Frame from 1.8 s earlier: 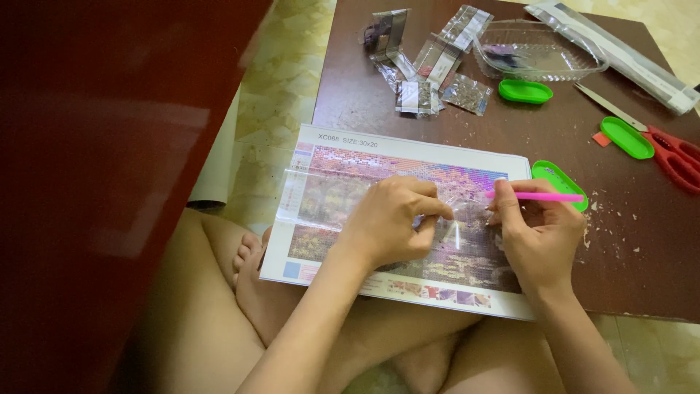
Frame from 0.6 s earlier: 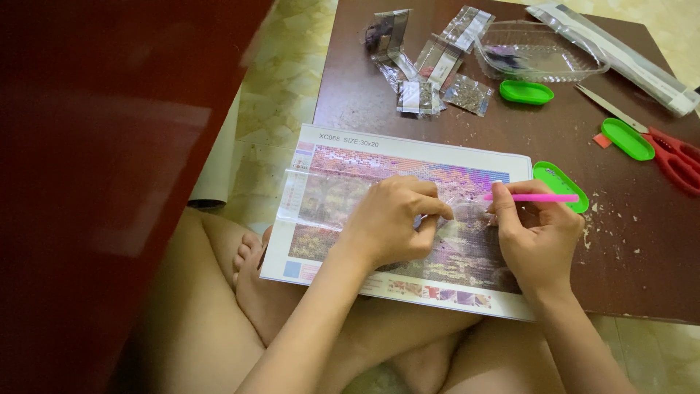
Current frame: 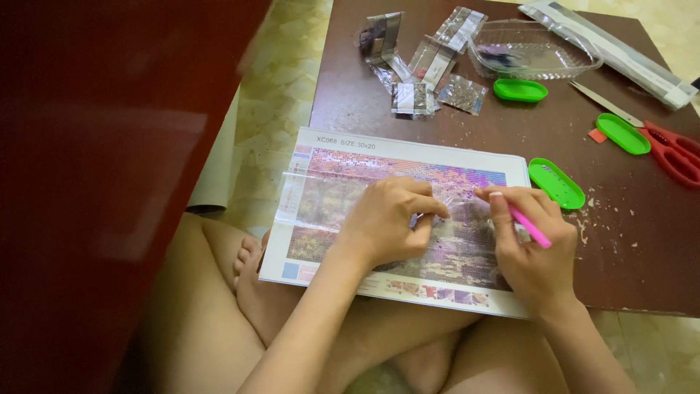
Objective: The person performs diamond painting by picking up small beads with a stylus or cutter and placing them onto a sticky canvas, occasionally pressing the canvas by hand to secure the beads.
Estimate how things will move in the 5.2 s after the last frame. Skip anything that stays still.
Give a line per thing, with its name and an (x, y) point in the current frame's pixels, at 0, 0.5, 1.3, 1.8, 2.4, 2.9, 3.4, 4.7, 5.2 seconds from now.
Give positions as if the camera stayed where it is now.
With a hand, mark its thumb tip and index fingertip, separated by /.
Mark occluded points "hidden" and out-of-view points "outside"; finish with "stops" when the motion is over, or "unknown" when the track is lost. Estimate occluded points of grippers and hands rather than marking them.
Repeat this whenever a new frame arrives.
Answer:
pink stylus pen: (523, 221) (501, 227) (502, 230) (497, 221) (573, 255) (505, 249) (493, 232) (533, 176) (508, 181)
left hand: (424, 217)/(444, 218) (430, 216)/(442, 223) (429, 216)/(442, 223) (429, 218)/(444, 225) (436, 214)/(453, 212) (441, 209)/(450, 206) (443, 207)/(451, 207) (433, 215)/(444, 207) (431, 214)/(441, 210)
right hand: (494, 199)/(486, 191) (478, 204)/(471, 203) (480, 208)/(473, 205) (476, 208)/(472, 205) (531, 232)/(521, 217) (470, 240)/(464, 237) (459, 225)/(451, 235) (499, 168)/(492, 174) (477, 176)/(475, 180)

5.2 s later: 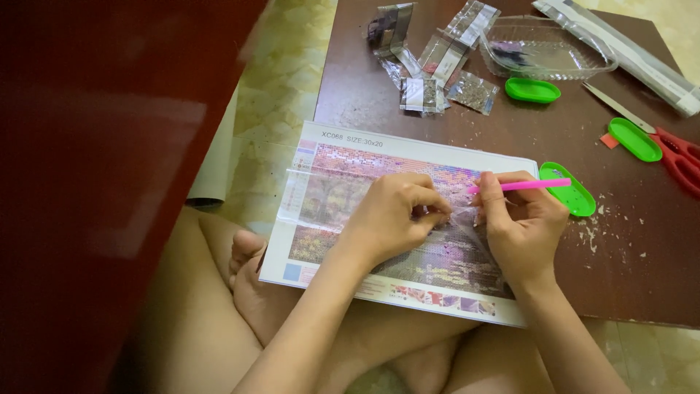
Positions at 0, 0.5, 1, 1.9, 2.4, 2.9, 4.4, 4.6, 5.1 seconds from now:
pink stylus pen: (518, 186) (512, 186) (525, 184) (541, 184) (542, 185) (558, 188) (507, 189) (508, 190) (514, 191)
left hand: (438, 218)/(449, 213) (443, 225)/(448, 221) (440, 223)/(444, 220) (438, 222)/(442, 218) (438, 222)/(441, 219) (437, 221)/(441, 219) (434, 226)/(432, 224) (434, 226)/(432, 225) (434, 221)/(439, 218)
right hand: (487, 180)/(484, 184) (482, 174)/(476, 184) (493, 173)/(488, 182) (512, 170)/(503, 181) (511, 171)/(503, 181) (530, 168)/(519, 180) (475, 176)/(470, 181) (477, 176)/(472, 182) (483, 184)/(478, 184)

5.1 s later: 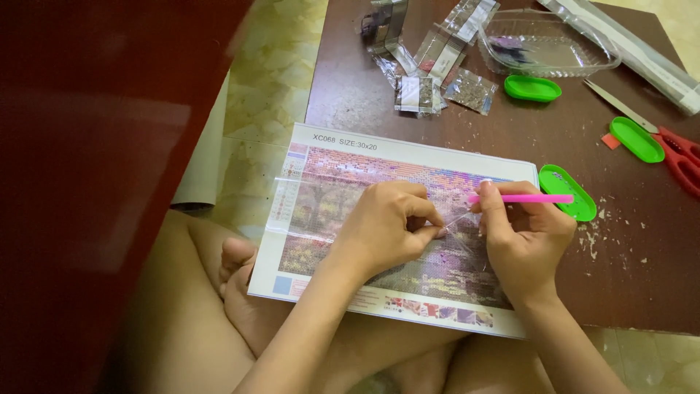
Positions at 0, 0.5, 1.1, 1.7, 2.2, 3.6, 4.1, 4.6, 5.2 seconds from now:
pink stylus pen: (521, 198) (517, 200) (511, 196) (492, 201) (488, 201) (486, 201) (529, 189) (493, 202) (502, 200)
left hand: (435, 228)/(441, 226) (435, 229)/(441, 226) (439, 238)/(442, 234) (441, 239)/(445, 234) (441, 238)/(444, 234) (441, 237)/(445, 233) (442, 241)/(449, 232) (447, 243)/(450, 237) (444, 243)/(450, 237)
right hand: (488, 190)/(483, 189) (484, 191)/(479, 192) (479, 184)/(472, 191) (454, 191)/(453, 191) (452, 195)/(453, 195) (451, 196)/(451, 196) (491, 180)/(485, 180) (455, 197)/(454, 196) (463, 194)/(459, 194)

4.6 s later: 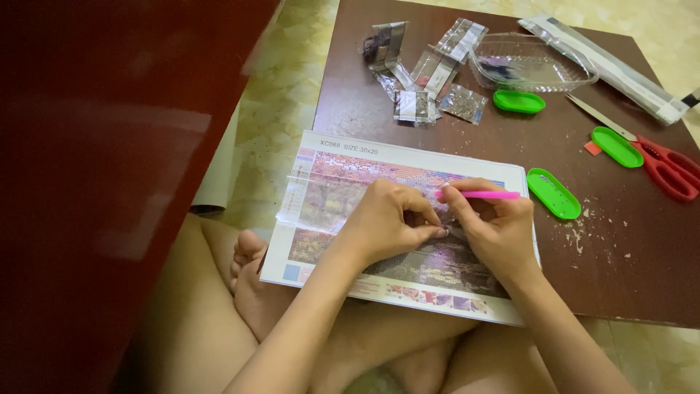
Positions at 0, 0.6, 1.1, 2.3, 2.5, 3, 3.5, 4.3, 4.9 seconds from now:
pink stylus pen: (477, 195) (484, 193) (505, 189) (481, 302) (517, 273) (512, 248) (519, 228) (584, 212) (567, 255)
green oval tray with beads: (553, 194) (553, 194) (553, 194) (553, 194) (553, 194) (553, 194) (553, 194) (553, 201) (525, 232)
left hand: (437, 234)/(439, 227) (434, 234)/(439, 228) (435, 230)/(439, 223) (423, 212)/(437, 200) (427, 205)/(439, 189) (407, 171)/(432, 155) (391, 232)/(431, 203) (403, 218)/(406, 182) (451, 287)/(409, 231)
right hand: (443, 191)/(442, 190) (450, 189)/(447, 189) (474, 178)/(470, 182) (461, 275)/(455, 251) (491, 249)/(497, 228) (488, 235)/(488, 215) (503, 225)/(495, 192) (535, 212)/(573, 188) (519, 247)/(542, 219)

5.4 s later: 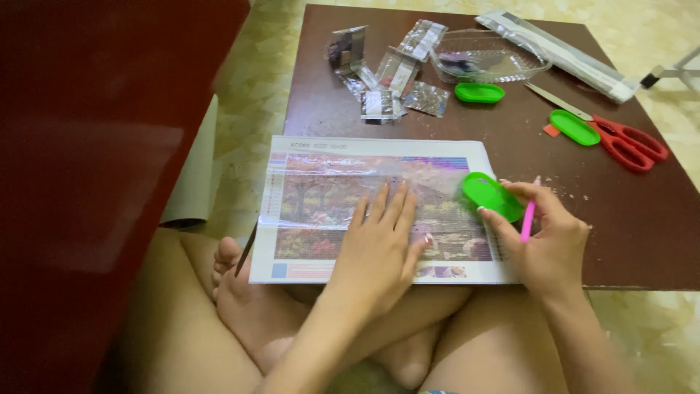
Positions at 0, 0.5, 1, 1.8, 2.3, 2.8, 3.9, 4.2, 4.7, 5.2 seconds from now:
pink stylus pen: (530, 211) (519, 216) (438, 199) (434, 182) (531, 179) (511, 185) stops
green oval tray with beads: (492, 197) (480, 206) (472, 194) stops
left hand: (424, 239)/(407, 193) (413, 183)/(406, 158) (408, 197)/(405, 169) (402, 192)/(408, 169) (397, 192)/(403, 161) (383, 178)/(381, 134) (382, 178)/(378, 136) stops
right hand: (485, 215)/(506, 185) (472, 223)/(492, 196) (426, 199)/(424, 171) (421, 180)/(420, 164) (540, 203)/(514, 157) (436, 228)/(432, 185) (373, 246)/(391, 201) (373, 247)/(392, 200) (471, 199)/(466, 180) (490, 194)/(492, 178)

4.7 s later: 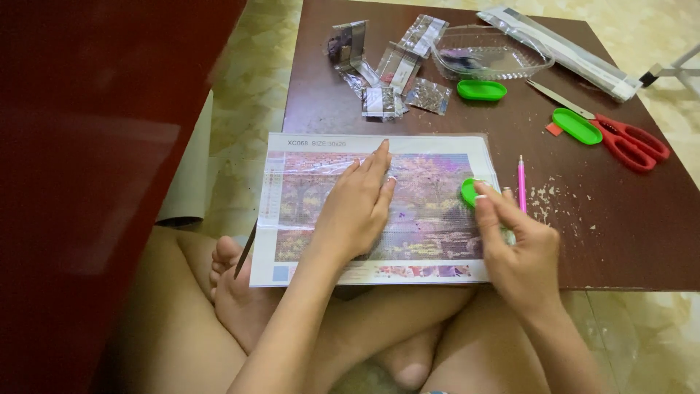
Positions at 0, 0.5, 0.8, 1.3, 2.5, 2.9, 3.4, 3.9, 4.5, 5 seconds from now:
green oval tray with beads: (472, 195) (472, 195) (472, 195) (472, 195) (472, 195) (472, 195) (472, 195) (472, 195) (472, 195) (491, 196)
left hand: (390, 179)/(383, 142) (388, 182)/(380, 141) (388, 183)/(380, 141) (386, 181)/(378, 141) (385, 181)/(378, 143) (385, 180)/(379, 143) (385, 181)/(379, 143) (383, 180)/(378, 142) (381, 188)/(379, 142) (412, 204)/(407, 169)
right hand: (477, 204)/(472, 185) (495, 198)/(498, 183) (496, 197)/(499, 184) (445, 259)/(443, 232) (387, 255)/(399, 212) (398, 244)/(401, 208) (494, 204)/(498, 188) (499, 196)/(504, 186) (505, 202)/(520, 199) (478, 215)/(503, 193)

